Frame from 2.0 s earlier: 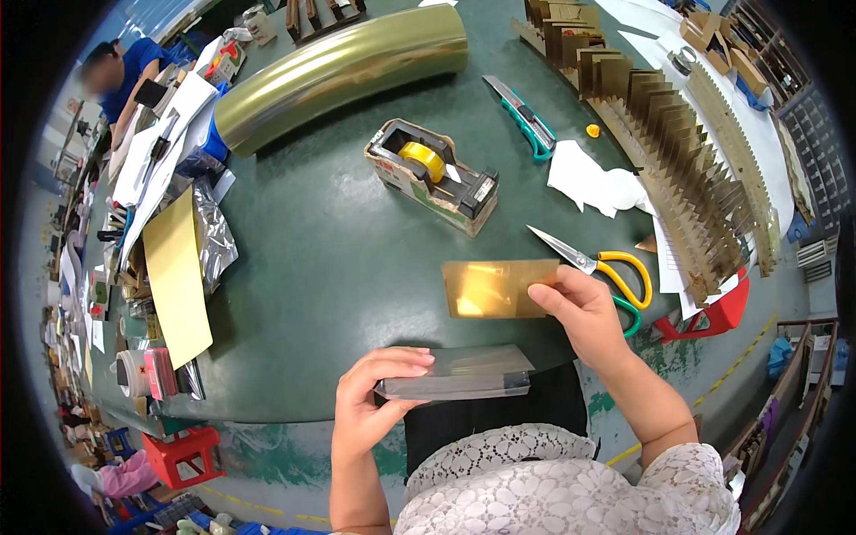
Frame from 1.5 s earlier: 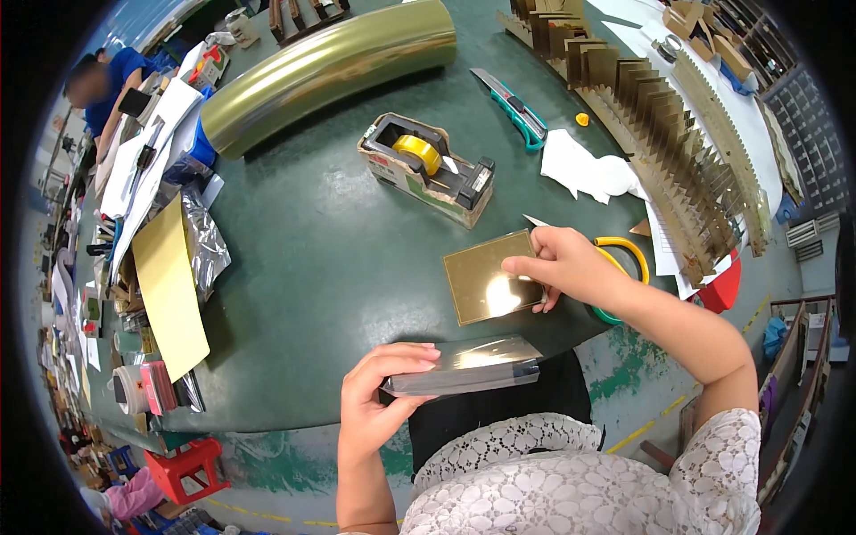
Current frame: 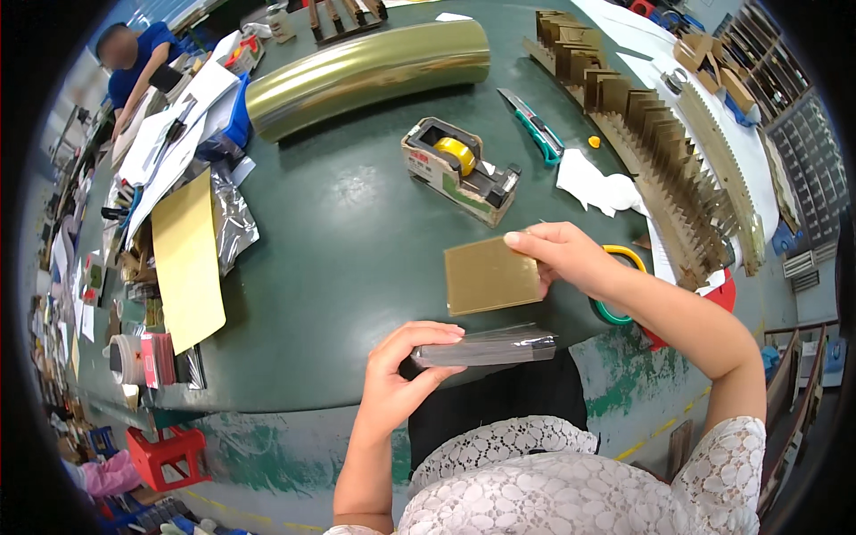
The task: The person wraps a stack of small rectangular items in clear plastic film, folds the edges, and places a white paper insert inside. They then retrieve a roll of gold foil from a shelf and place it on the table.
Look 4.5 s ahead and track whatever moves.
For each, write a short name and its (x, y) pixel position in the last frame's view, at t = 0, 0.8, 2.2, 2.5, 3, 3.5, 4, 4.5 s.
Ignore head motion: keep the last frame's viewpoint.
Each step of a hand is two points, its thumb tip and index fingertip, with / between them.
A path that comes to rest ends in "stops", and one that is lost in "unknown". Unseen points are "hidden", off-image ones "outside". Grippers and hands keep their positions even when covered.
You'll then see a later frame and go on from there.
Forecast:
single gold plate with grey back: (492, 274) (407, 267) (397, 269) (396, 273) (400, 274) (604, 319) (595, 319) (593, 317)
stack of gold plates: (481, 348) (474, 350) (482, 358) (487, 358) (483, 353) (471, 360) stops
clear plastic bag: (487, 348) (477, 350) (487, 358) (491, 358) (487, 354) (475, 364) (465, 371) (468, 371)
left hand: (454, 366)/(450, 341) (445, 373)/(438, 325) (452, 366)/(463, 342) (455, 365)/(466, 340) (442, 369)/(461, 339) (451, 370)/(452, 350) (447, 377)/(443, 356) (452, 377)/(449, 359)
right hand: (507, 237)/(510, 266) (515, 364)/(505, 331) (440, 294)/(430, 237) (433, 300)/(430, 240) (422, 277)/(425, 238) (622, 344)/(620, 329) (610, 358)/(598, 343) (614, 356)/(602, 342)

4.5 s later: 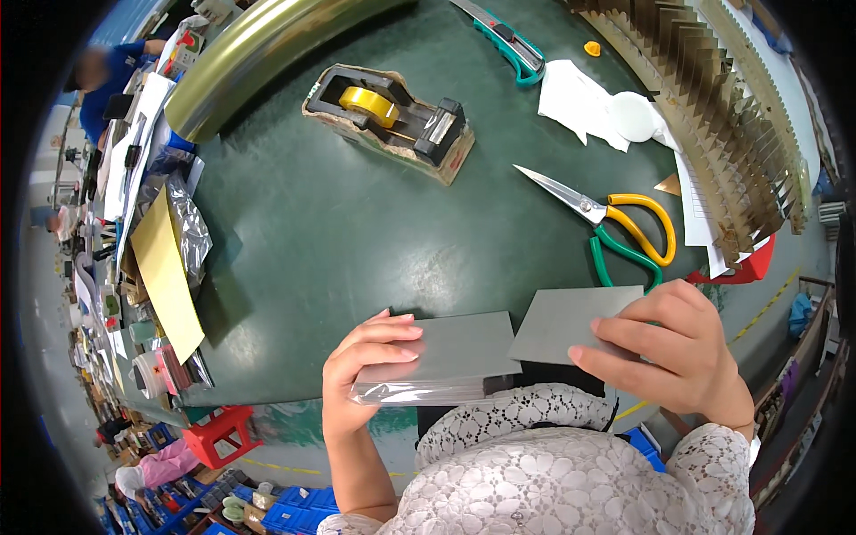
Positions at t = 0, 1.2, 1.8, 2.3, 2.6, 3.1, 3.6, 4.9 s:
stack of gold plates: (433, 357) (421, 339) (419, 345) (430, 347) (428, 350) (425, 360) (430, 354) (437, 355)
clear plastic bag: (433, 365) (423, 336) (420, 341) (432, 343) (428, 348) (426, 361) (432, 357) (438, 356)
left hand: (417, 372)/(409, 354) (433, 365)/(388, 280) (431, 373)/(383, 300) (416, 365)/(398, 338) (420, 372)/(397, 337) (425, 391)/(403, 357) (397, 371)/(365, 372) (422, 387)/(385, 353)
right hand: (611, 365)/(593, 352) (503, 375)/(485, 233) (446, 397)/(454, 251) (475, 366)/(461, 334) (488, 355)/(486, 341) (490, 366)/(495, 353) (495, 364)/(497, 350) (542, 325)/(548, 306)

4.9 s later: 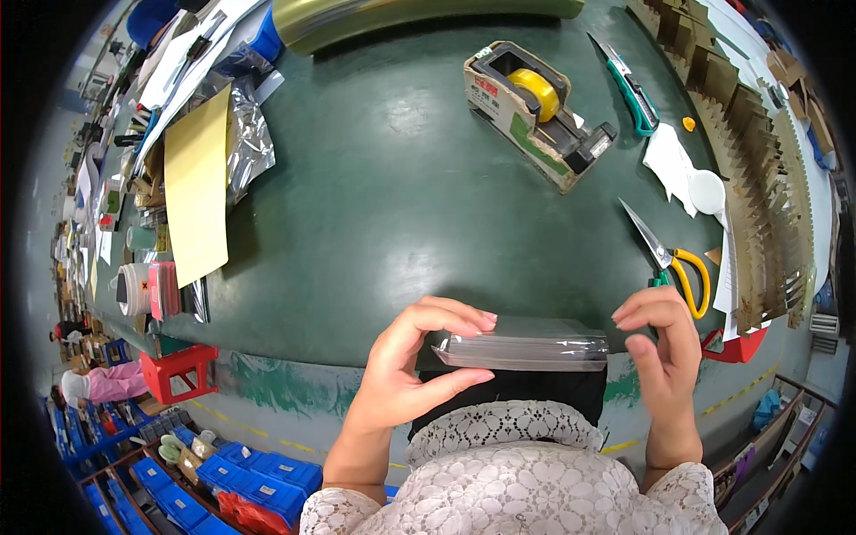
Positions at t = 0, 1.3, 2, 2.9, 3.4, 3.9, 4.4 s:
stack of gold plates: (522, 346) (515, 348) (514, 349) (514, 350) (512, 315) (548, 304) (553, 300)
clear plastic bag: (523, 348) (509, 348) (512, 348) (513, 352) (514, 305) (292, 248) (280, 243)
left hand: (490, 377)/(473, 334) (481, 377)/(463, 332) (478, 377)/(466, 329) (469, 371)/(470, 334) (471, 291)/(468, 265) (251, 263)/(237, 248) (508, 354)/(516, 257)
right hand: (615, 340)/(627, 324) (571, 372)/(580, 325) (566, 364)/(565, 330) (562, 366)/(559, 326) (558, 322)/(556, 305) (591, 301)/(583, 302) (654, 303)/(681, 258)

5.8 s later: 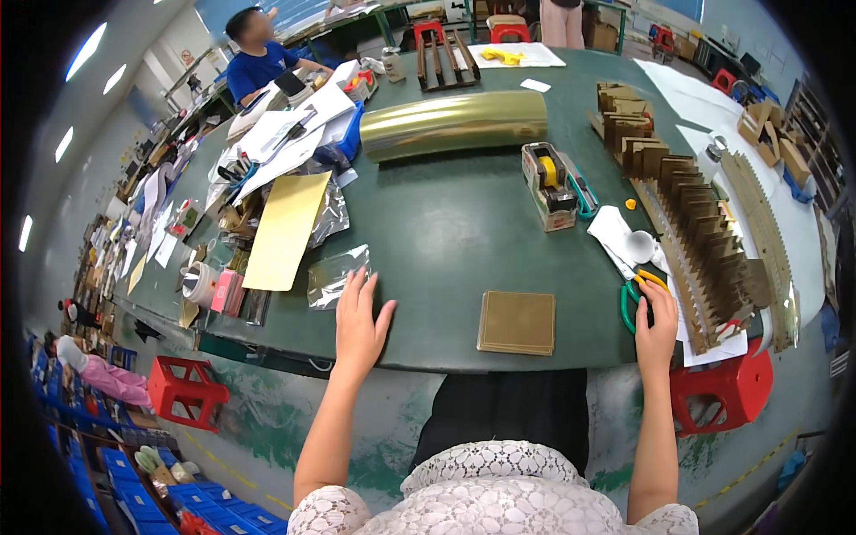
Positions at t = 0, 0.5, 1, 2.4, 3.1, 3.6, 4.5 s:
large roll of gold film: (455, 124) (455, 124) (461, 128) (379, 88) (414, 91) stops
left hand: (388, 303)/(373, 277) (404, 309)/(398, 291) (398, 323)/(391, 305) (376, 309)/(359, 292) (480, 419)/(497, 412) (543, 414)/(553, 405) (428, 464)/(389, 479)
right hand: (643, 301)/(645, 285) (636, 178)/(633, 171) (533, 93)/(541, 113) (432, 32)/(394, 9) (604, 474)/(609, 463) (553, 370)/(558, 367) (415, 411)/(394, 399)

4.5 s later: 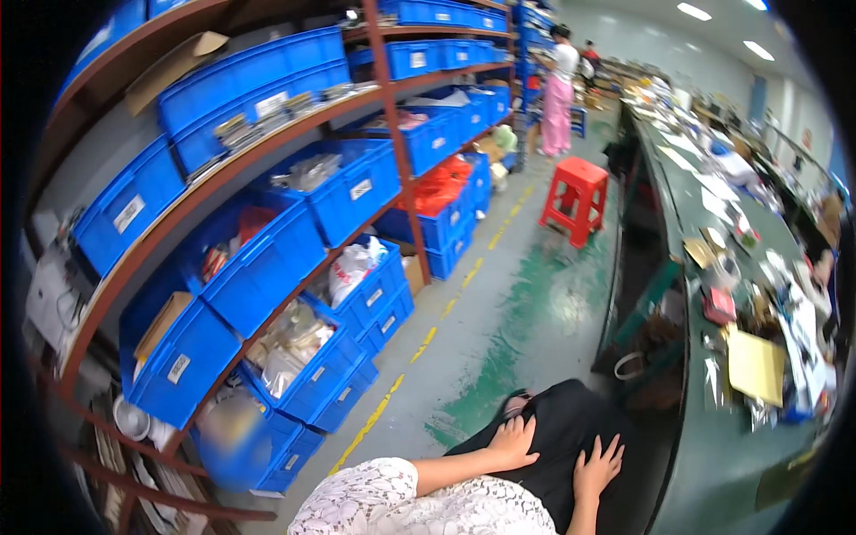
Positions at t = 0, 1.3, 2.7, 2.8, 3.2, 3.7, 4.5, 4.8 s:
silver metal sheet with rounded corners: hidden hidden (333, 271) (398, 302) (562, 391) (684, 464) (695, 486) (695, 486)
left hand: (534, 454)/(530, 415) (167, 182)/(155, 189) (290, 310)/(291, 310) (350, 330)/(351, 331) (509, 379)/(504, 380) (668, 456)/(665, 460) (608, 423)/(616, 406) (660, 454)/(673, 442)
right hand: (583, 455)/(600, 439) (528, 410)/(529, 403) (476, 386)/(473, 376) (464, 379)/(452, 360) (564, 419)/(542, 419) (566, 497)/(568, 490) outside/(601, 534) outside

